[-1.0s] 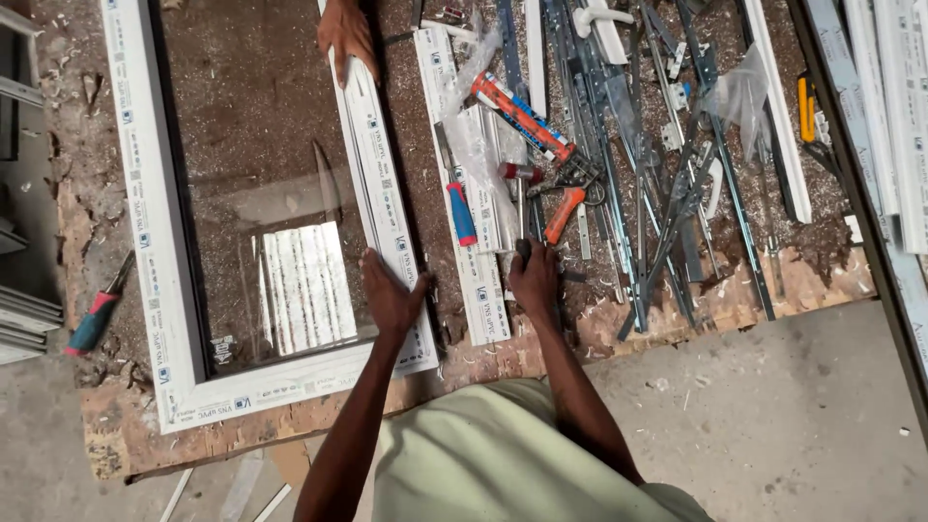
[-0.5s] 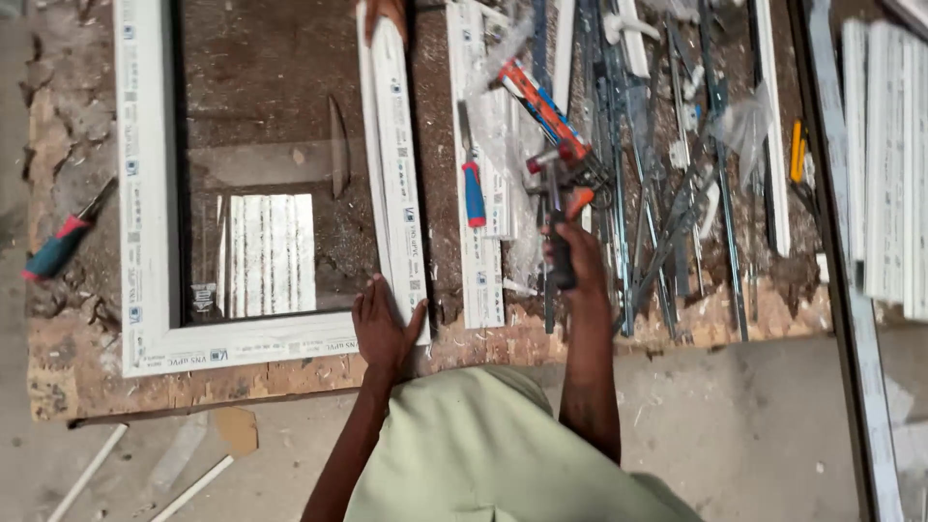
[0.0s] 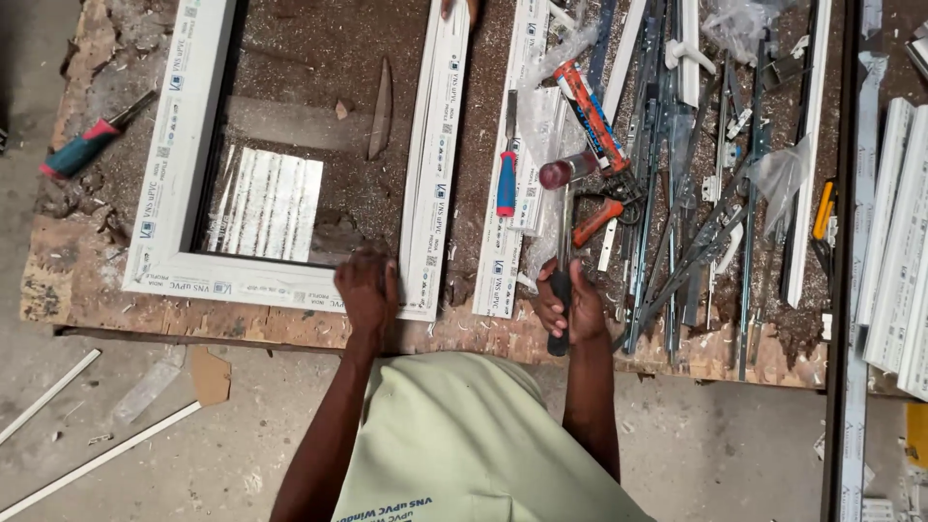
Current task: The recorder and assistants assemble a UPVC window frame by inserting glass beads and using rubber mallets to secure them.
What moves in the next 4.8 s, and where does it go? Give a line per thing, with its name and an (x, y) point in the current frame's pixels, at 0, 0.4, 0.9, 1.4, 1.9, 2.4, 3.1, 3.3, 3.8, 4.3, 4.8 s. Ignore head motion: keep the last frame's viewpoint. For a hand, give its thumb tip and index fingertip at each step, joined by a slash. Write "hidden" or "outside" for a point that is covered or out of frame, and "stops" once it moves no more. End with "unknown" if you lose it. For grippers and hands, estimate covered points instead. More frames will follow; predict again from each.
red-headed mallet with black grip: (566, 244) (433, 243) (416, 248) (409, 230) (422, 206) (393, 182) (407, 153) (384, 84) outside outside outside
left hand: (391, 265)/(380, 250) (312, 207)/(290, 194) (306, 208)/(276, 194) (294, 199)/(274, 184) (295, 197)/(277, 182) (277, 213)/(251, 204) (297, 186)/(272, 184) (320, 193)/(292, 191) outside (354, 84)/(325, 87) (421, 192)/(396, 191)
right hand: (586, 259)/(549, 276) (454, 280)/(464, 259) (443, 269)/(446, 251) (434, 259)/(444, 247) (429, 235)/(442, 216) (400, 224)/(409, 200) (448, 166)/(454, 142) (428, 150)/(430, 107) outside outside outside

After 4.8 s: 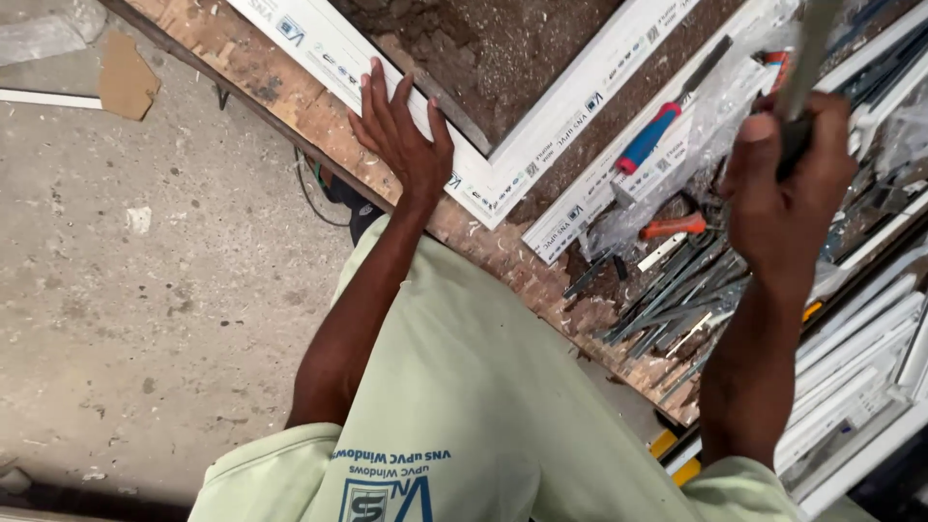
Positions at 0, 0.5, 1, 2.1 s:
red-headed mallet with black grip: (806, 61) (616, 165) (576, 206) hidden
left hand: (431, 100)/(408, 76) (469, 43)/(468, 7) (492, 9)/outside (512, 175)/(533, 104)
right hand: (728, 137)/(739, 143) (580, 207)/(582, 216) (549, 236)/(535, 241) (580, 168)/(594, 167)

